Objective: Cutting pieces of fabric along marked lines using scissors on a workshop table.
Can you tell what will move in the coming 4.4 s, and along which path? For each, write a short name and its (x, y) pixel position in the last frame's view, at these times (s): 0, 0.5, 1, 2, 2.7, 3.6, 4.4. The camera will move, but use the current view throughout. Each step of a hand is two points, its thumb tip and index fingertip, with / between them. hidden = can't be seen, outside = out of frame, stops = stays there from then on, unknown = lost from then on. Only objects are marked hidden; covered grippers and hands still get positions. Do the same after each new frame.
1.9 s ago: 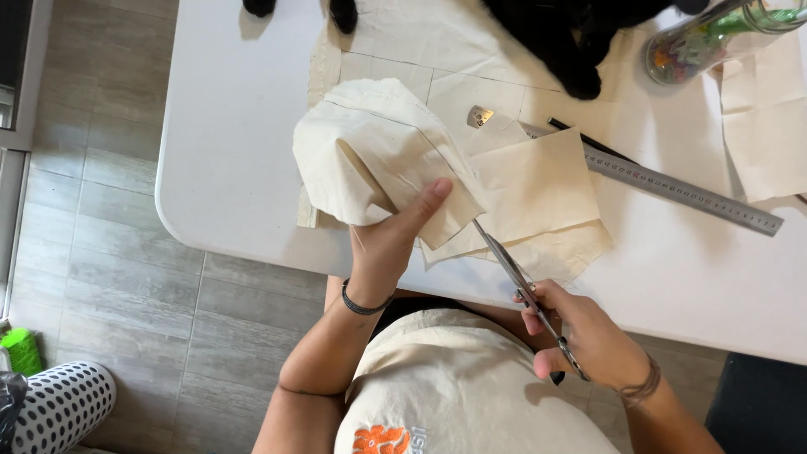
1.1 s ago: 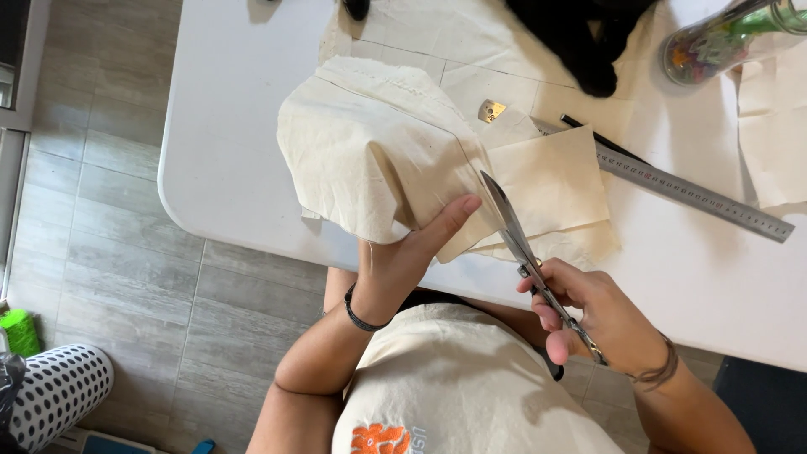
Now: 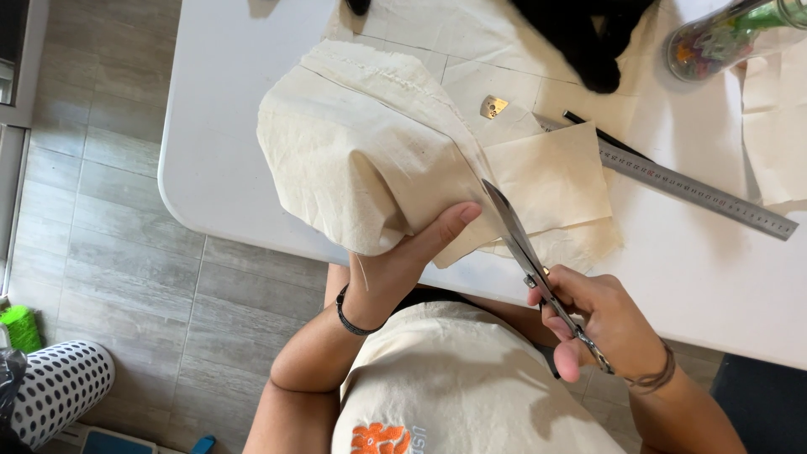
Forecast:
cream fabric rectangle: (372, 151) (378, 148) (389, 149) (381, 154) (378, 157) (412, 155) (450, 148)
left hand: (474, 203)/(433, 152) (473, 208)/(439, 157) (489, 214)/(448, 156) (488, 213)/(419, 160) (487, 223)/(419, 151) (516, 234)/(457, 168) (510, 234)/(491, 172)
right hand: (548, 357)/(557, 309) (552, 364)/(554, 317) (557, 361)/(548, 304) (553, 361)/(548, 308) (559, 370)/(532, 310) (564, 375)/(538, 318) (527, 353)/(529, 316)

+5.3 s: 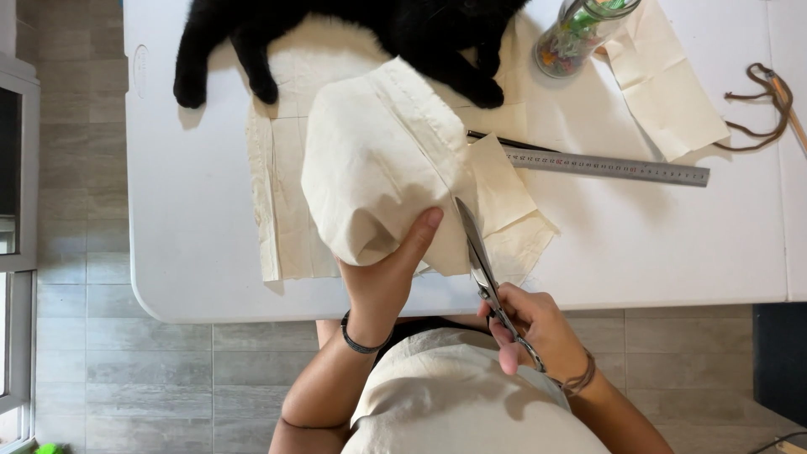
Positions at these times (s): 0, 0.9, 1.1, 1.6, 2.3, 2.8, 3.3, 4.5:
cream fabric rectangle: (385, 170) (360, 195) (362, 199) (371, 198) (379, 199) (396, 203) (397, 209) (402, 215)
left hand: (434, 212)/(386, 181) (439, 235)/(388, 206) (439, 235)/(387, 201) (444, 248)/(411, 210) (445, 262)/(404, 216) (444, 262)/(412, 213) (445, 271)/(414, 225) (446, 283)/(418, 231)
right hand: (511, 363)/(487, 319) (511, 364)/(487, 320) (509, 368)/(491, 323) (507, 364)/(482, 320) (501, 364)/(473, 316) (494, 363)/(475, 322) (488, 363)/(478, 320) (466, 348)/(467, 312)

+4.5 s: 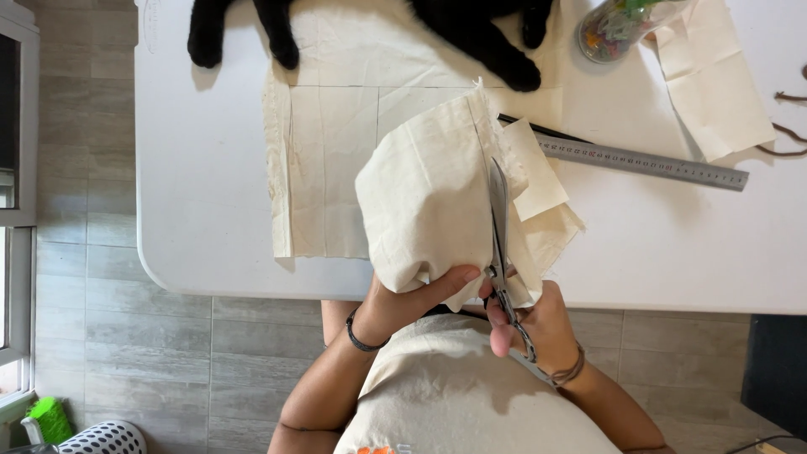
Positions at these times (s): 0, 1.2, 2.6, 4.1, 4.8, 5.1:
large metal scissors: (499, 274) (501, 272) (509, 270) (493, 255) (488, 246) (484, 231)
cream fabric rectangle: (429, 195) (438, 194) (429, 200) (435, 210) (435, 211) (432, 223)
left hand: (471, 270)/(443, 213) (312, 227)/(236, 112) (453, 194)/(436, 204) (458, 210)/(453, 214) (459, 212)/(454, 214) (454, 192)/(449, 197)
right hand: (485, 338)/(485, 300) (506, 329)/(494, 303) (517, 344)/(539, 300) (505, 345)/(489, 288) (492, 328)/(484, 275) (475, 301)/(477, 262)

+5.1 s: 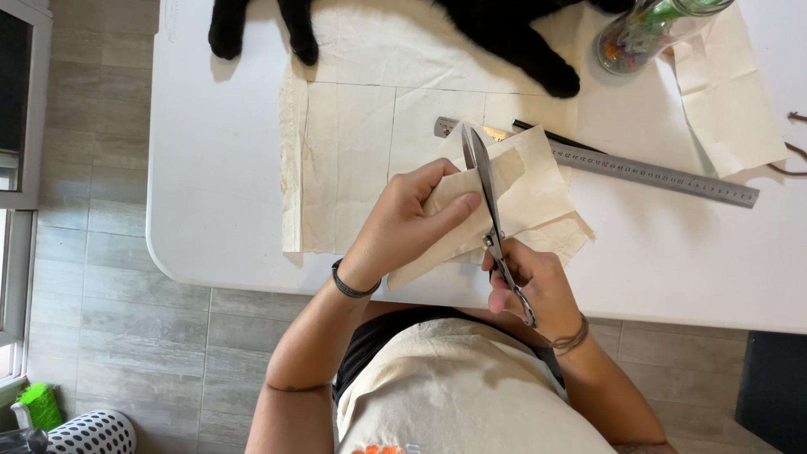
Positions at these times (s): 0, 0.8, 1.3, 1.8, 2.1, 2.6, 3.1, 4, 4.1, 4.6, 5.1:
large metal scissors: (496, 237) (489, 217) (488, 218) (507, 186) (562, 171) (615, 197) (684, 185) (652, 213) stops
cream fabric rectangle: (448, 227) (444, 218) (443, 221) (416, 200) (428, 195) (361, 185) (441, 208) (403, 212) (407, 214) (429, 220) (435, 221)
narrow cream fabric strip: hidden hidden hidden (471, 148) (516, 123) (566, 133) (576, 121) (576, 121) (576, 121) (580, 131) (634, 132)
left hand: (471, 197)/(465, 201) (466, 182)/(460, 183) (465, 183)/(456, 185) (436, 151)/(434, 148) (398, 146)/(416, 132) (329, 189)/(342, 190) (479, 254)/(493, 242) (324, 175)/(327, 176) (328, 193)/(320, 183) (450, 185)/(444, 161) (456, 161)/(449, 169)
right hand: (485, 306)/(487, 267) (486, 289)/(485, 248) (484, 287)/(487, 252) (505, 240)/(498, 221) (574, 211)/(539, 195) (602, 241)/(615, 223) (667, 233)/(703, 206) (487, 190)/(491, 166) (519, 179)/(520, 153) (562, 178)/(568, 164) (573, 181)/(600, 186)

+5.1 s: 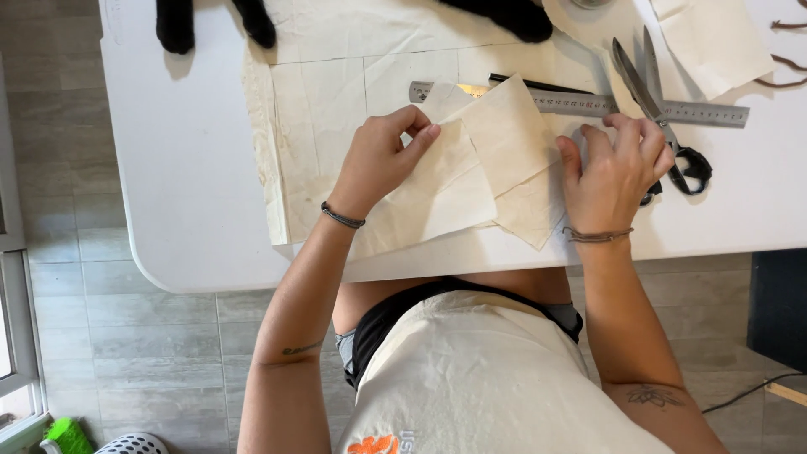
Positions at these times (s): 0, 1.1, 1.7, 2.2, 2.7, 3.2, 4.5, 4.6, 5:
cream fabric rectangle: (422, 195) (438, 173) (433, 184) (432, 177) (416, 248) (391, 110) hidden hidden hidden
cream fabric rectangle: (530, 212) (530, 212) (509, 187) (544, 130) (473, 145) (444, 182) (189, 177) stops
narrow cream fabric strip: (612, 69) (605, 72) (605, 72) (605, 72) (605, 72) (605, 72) (657, 21) (668, 17) (704, 3)
steel ruler: (580, 103) (580, 103) (580, 103) (580, 103) (580, 103) (580, 103) (626, 67) (634, 57) (659, 46)
black pen: (542, 86) (542, 86) (542, 86) (542, 86) (542, 86) (542, 86) (586, 53) (595, 42) (615, 34)
creased cream fabric scrap: (710, 40) (710, 40) (710, 40) (710, 40) (710, 40) (710, 40) (724, 8) (736, 3) outside
left hand: (434, 129)/(428, 139) (396, 104)/(440, 142) (402, 164)/(410, 157) (398, 145)/(382, 101) (434, 148)/(410, 121) (419, 135)/(406, 122) (356, 182)/(353, 154) (450, 236)/(452, 208) (469, 205)/(473, 218)
right hand: (556, 133)/(585, 133) (424, 268)/(428, 257) (507, 157)/(547, 129) (604, 114)/(613, 134) (484, 199)/(471, 176) (475, 232)/(462, 209) (638, 65)/(629, 65) (649, 58)/(640, 56) (673, 51)/(656, 41)

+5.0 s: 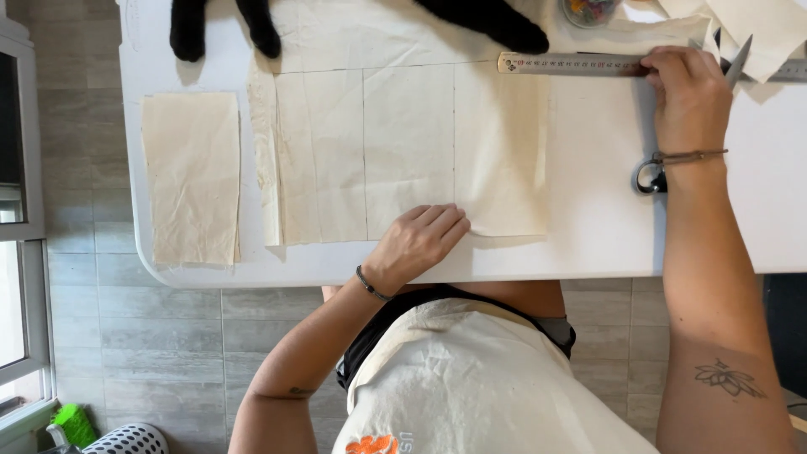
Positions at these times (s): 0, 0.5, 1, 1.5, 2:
cream fabric rectangle: (192, 178) (192, 178) (192, 178) (192, 178) (193, 160)
narrow cream fabric strip: (681, 28) (704, 61) stops
steel ruler: (649, 66) (690, 45) stops
black pen: (605, 53) (636, 40) (636, 40) hidden hidden
creased cream fabric scrap: (757, 28) outside stops
left hand: (457, 214)/(460, 226) (491, 242)/(465, 227) (522, 129)/(522, 99) (495, 120)/(504, 80) (226, 160)/(159, 171)
right hand: (665, 71)/(648, 61) (699, 80)/(708, 65) (697, 191)/(728, 184) (693, 208)/(707, 197) (512, 229)/(512, 215)

